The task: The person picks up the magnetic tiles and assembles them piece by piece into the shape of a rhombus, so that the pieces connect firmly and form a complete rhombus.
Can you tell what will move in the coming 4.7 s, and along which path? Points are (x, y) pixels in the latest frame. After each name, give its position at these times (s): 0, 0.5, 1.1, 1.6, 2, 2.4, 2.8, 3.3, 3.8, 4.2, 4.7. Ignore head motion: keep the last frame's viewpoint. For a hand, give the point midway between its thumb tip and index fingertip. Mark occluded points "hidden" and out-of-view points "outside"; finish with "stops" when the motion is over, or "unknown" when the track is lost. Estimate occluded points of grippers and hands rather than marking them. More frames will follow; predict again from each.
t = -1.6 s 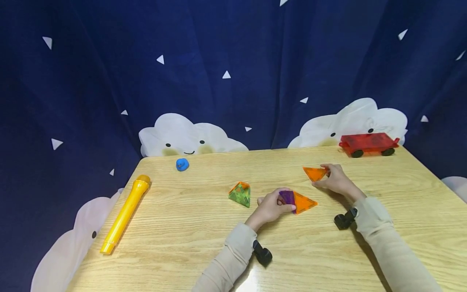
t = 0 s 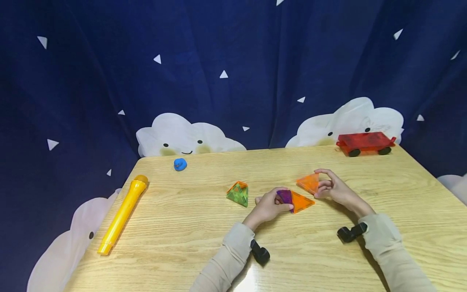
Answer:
orange triangular magnetic tile: (309, 183) (306, 186) (304, 187) (303, 185) (303, 186) (303, 186) (304, 186) (307, 187) (307, 191) stops
left hand: (292, 197) (292, 197) (292, 196) (292, 195) (293, 196) (295, 195) (299, 191) (304, 189) (303, 191) stops
right hand: (315, 183) (313, 184) (310, 186) (311, 181) (310, 180) (309, 180) (309, 180) (308, 182) (308, 185) (305, 189) (307, 193)

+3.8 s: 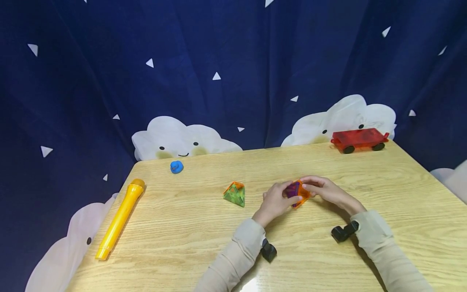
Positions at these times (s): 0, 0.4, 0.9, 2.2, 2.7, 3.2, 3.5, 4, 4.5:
left hand: (299, 189) (297, 189) (296, 190) (293, 190) (286, 182) (244, 167) (233, 180) (236, 192) (240, 190)
right hand: (303, 183) (301, 187) (303, 191) (298, 193) (298, 192) (300, 189) stops

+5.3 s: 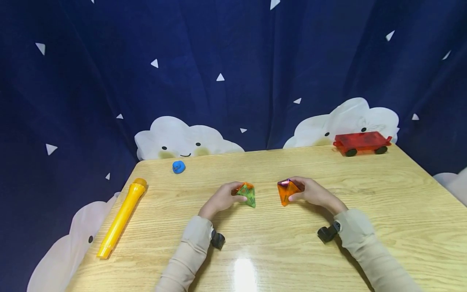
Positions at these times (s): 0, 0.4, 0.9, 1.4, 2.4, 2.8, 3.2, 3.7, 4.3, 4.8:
orange triangular magnetic tile: (293, 190) (286, 189) (281, 189) (278, 190) (275, 191) (273, 190) (270, 190) stops
joined purple and orange magnetic tiles: (284, 191) (278, 191) (273, 191) (269, 191) (267, 191) (267, 189) (266, 188) (264, 185) stops
green and orange magnetic tile pyramid: (247, 194) (249, 194) (253, 194) stops
left hand: (249, 191) (251, 191) (254, 191) (256, 191) (260, 190) stops
right hand: (288, 190) (281, 190) (276, 190) (272, 191) (270, 191) (270, 191) (268, 189) (267, 187) stops

